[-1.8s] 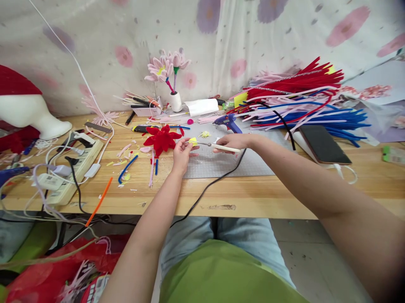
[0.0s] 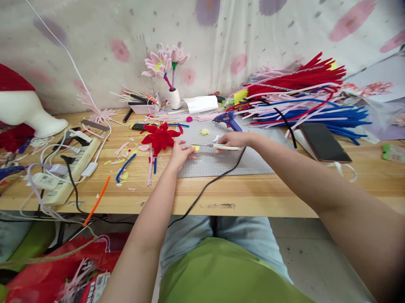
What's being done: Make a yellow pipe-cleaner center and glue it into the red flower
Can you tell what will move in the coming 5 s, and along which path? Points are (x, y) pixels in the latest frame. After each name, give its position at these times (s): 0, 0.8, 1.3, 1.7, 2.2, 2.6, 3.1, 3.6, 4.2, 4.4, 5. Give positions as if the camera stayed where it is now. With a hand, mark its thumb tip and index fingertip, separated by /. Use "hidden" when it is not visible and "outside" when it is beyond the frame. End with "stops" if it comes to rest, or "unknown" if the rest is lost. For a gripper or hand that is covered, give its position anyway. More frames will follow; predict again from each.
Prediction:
white-handled scissors: (220, 146) (218, 147) (217, 147) (215, 147) (213, 146) (215, 135) (207, 139) (207, 135) (215, 136) stops
small yellow pipe-cleaner piece: (194, 147) (185, 140) (186, 141) (188, 141) (188, 141) (191, 138) (200, 144) (193, 140) (191, 154) stops
left hand: (196, 147)/(186, 142) (183, 142)/(183, 140) (183, 143)/(184, 140) (186, 142)/(186, 140) (187, 142)/(186, 140) (192, 140)/(188, 139) (200, 146)/(197, 144) (194, 142)/(191, 141) (189, 155)/(186, 148) (190, 149)/(189, 145) (196, 148)/(194, 143)
right hand: (216, 154)/(224, 152) (213, 144)/(222, 161) (211, 143)/(220, 159) (210, 141)/(217, 159) (208, 140)/(216, 153) (210, 133)/(215, 144) (199, 145)/(200, 146) (200, 145)/(203, 144) (217, 142)/(221, 138) stops

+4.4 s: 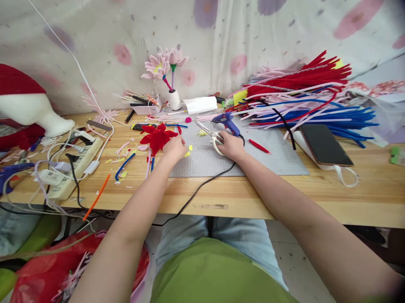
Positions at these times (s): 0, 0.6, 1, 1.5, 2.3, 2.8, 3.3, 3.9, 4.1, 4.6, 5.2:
white-handled scissors: (213, 137) (215, 137) (216, 138) (218, 147) (217, 148) (220, 142) (206, 139) (211, 129) (210, 130) (222, 141) (222, 144)
small yellow pipe-cleaner tuft: (190, 148) (193, 145) (185, 137) (186, 142) (189, 143) (191, 143) (200, 147) (199, 138) (197, 137) (188, 137) (188, 139)
left hand: (187, 149)/(185, 146) (193, 148)/(190, 144) (188, 140)/(183, 136) (188, 146)/(185, 140) (195, 146)/(191, 142) (196, 147)/(191, 146) (197, 145)/(199, 146) (200, 140)/(200, 141) (198, 140)/(198, 141) (189, 139)/(187, 141) (190, 140)/(187, 141)
right hand: (214, 143)/(218, 139) (217, 142)/(220, 139) (210, 146)/(216, 143) (217, 146)/(218, 161) (216, 143)/(215, 161) (221, 139)/(221, 151) (199, 143)/(203, 145) (198, 135)/(208, 135) (197, 135)/(206, 135) (223, 142)/(220, 154) (223, 146)/(221, 157)

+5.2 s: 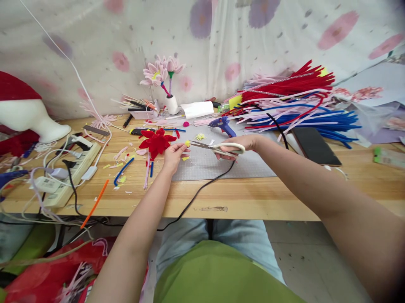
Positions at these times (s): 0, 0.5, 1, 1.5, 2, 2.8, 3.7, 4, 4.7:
white-handled scissors: (220, 148) (219, 148) (219, 149) (232, 143) (268, 148) (260, 140) stops
small yellow pipe-cleaner tuft: (187, 143) (188, 144) (186, 142) (183, 142) (186, 152) stops
left hand: (189, 144)/(186, 145) (189, 145)/(186, 146) (187, 144)/(186, 145) (183, 145)/(182, 145) (184, 154)/(182, 156) (181, 152)/(182, 153) (185, 145)/(189, 144) (198, 148)/(198, 149) (210, 150)/(211, 138)
right hand: (221, 150)/(219, 160) (219, 150)/(218, 160) (219, 150)/(218, 161) (232, 151)/(231, 154) (265, 151)/(270, 152) (259, 141)/(264, 138) (221, 144)/(219, 142) (213, 141)/(213, 136) (211, 140)/(213, 137)

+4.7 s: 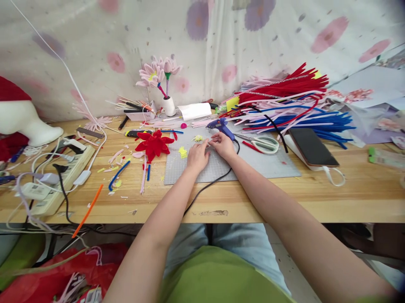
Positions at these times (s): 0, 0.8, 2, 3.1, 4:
blue hot glue gun: (221, 126) (221, 126) (231, 118) (217, 144) (219, 142)
left hand: (208, 152)/(209, 140) (208, 154)/(207, 137) (193, 152)/(194, 153) stops
right hand: (209, 142)/(211, 138) (213, 138)/(214, 134) (227, 131)/(228, 125) (213, 151)/(215, 148) (216, 149)/(218, 147)

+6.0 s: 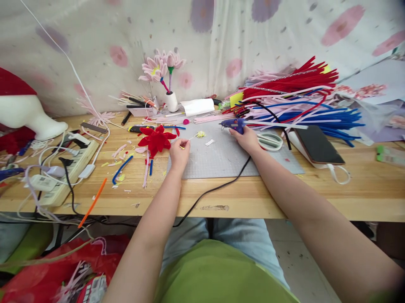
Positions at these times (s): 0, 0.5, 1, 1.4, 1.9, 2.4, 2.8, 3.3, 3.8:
small yellow pipe-cleaner tuft: hidden (184, 146) (184, 146) (184, 146) (184, 146) (184, 146) (193, 144) (200, 147) (202, 147)
left hand: (189, 142)/(189, 144) (177, 137)/(177, 138) (177, 137)/(177, 138) (176, 136)/(176, 137) (177, 137)/(177, 138) (177, 137)/(177, 138) (191, 139)/(189, 142) (201, 143)/(198, 145) (201, 143)/(198, 145)
right hand: (230, 129)/(234, 130) (235, 146)/(241, 141) (190, 149)/(184, 146) (191, 147)/(186, 141) (193, 145)/(189, 140) (191, 146)/(187, 140) (194, 147)/(198, 141) (200, 149)/(203, 144) (201, 146)/(205, 143)

